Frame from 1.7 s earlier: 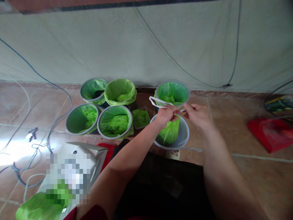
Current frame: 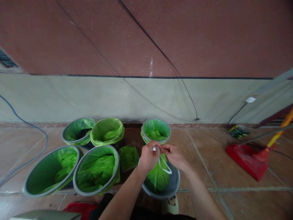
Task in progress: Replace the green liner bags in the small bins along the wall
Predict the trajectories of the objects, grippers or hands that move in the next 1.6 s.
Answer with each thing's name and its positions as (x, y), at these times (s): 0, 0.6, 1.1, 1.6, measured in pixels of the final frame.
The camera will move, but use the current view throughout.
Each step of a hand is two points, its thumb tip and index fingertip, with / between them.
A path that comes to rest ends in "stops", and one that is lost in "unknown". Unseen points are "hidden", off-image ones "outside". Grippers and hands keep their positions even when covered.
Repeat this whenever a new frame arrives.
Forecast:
left hand: (156, 150)/(161, 149) (161, 148)/(160, 150) (150, 155)/(153, 154) unknown
right hand: (161, 150)/(158, 152) (164, 147)/(163, 152) (168, 152)/(166, 154) (161, 157)/(158, 147)

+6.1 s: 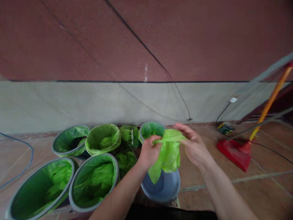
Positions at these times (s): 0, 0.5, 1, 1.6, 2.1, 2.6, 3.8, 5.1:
empty green liner bag: (168, 153) (159, 166) (171, 169) (165, 162) (163, 176) (167, 168) (156, 172) (195, 153)
left hand: (161, 144)/(162, 139) (146, 152)/(144, 149) (131, 149)/(134, 144) (126, 143)/(122, 139) (132, 148)/(130, 138) (120, 146)/(117, 141) (105, 149)/(103, 143) (160, 160)/(158, 164)
right hand: (176, 138)/(177, 127) (169, 154)/(168, 152) (217, 152)/(215, 151) (220, 153)/(217, 153) (187, 165)/(185, 168) (214, 154)/(215, 154) (191, 153)/(187, 154) (160, 178)/(153, 166)

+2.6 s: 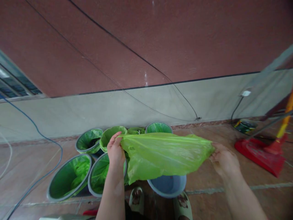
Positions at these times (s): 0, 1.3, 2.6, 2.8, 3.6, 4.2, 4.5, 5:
empty green liner bag: (163, 155) (153, 158) (188, 141) (189, 145) (191, 144) (204, 157) (192, 162) (197, 162)
left hand: (122, 136)/(121, 133) (112, 140)/(111, 136) (157, 149)/(156, 153) (153, 150)/(154, 151) (158, 149)/(160, 149) (166, 153)/(172, 150) (169, 158)/(171, 160) (152, 157)/(156, 155)
right hand: (211, 145)/(212, 145) (184, 142)/(183, 145) (157, 164)/(150, 154) (156, 165)/(149, 158) (173, 147)/(169, 144) (169, 149)/(163, 145) (200, 139)/(199, 135) (250, 144)/(253, 141)

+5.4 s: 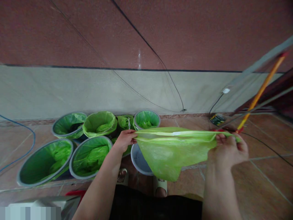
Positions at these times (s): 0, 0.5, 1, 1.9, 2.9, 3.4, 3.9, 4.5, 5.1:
empty green liner bag: (172, 150) (169, 154) (156, 142) (155, 134) (138, 137) (142, 138) (149, 141) (147, 145) (149, 152)
right hand: (228, 137)/(232, 135) (225, 137)/(228, 134) (187, 133)/(193, 122) (181, 136)/(180, 136) (163, 150)/(162, 137) (167, 137)/(167, 142) (172, 133)/(172, 131) (151, 146)/(153, 131) (158, 134)/(156, 141)

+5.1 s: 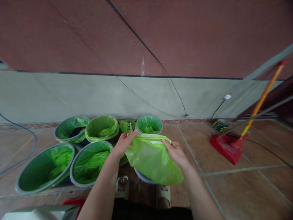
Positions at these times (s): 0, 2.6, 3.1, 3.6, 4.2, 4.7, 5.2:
empty green liner bag: (153, 159) (151, 159) (149, 163) (153, 161) (151, 163) (155, 168) (154, 166)
left hand: (138, 133)/(137, 135) (148, 160)/(145, 155) unknown
right hand: (162, 141)/(160, 147) (153, 168)/(153, 168) (156, 156)/(155, 159) (171, 178)/(167, 180) (158, 158)/(154, 152) (163, 151)/(164, 154) (159, 147)/(157, 149)

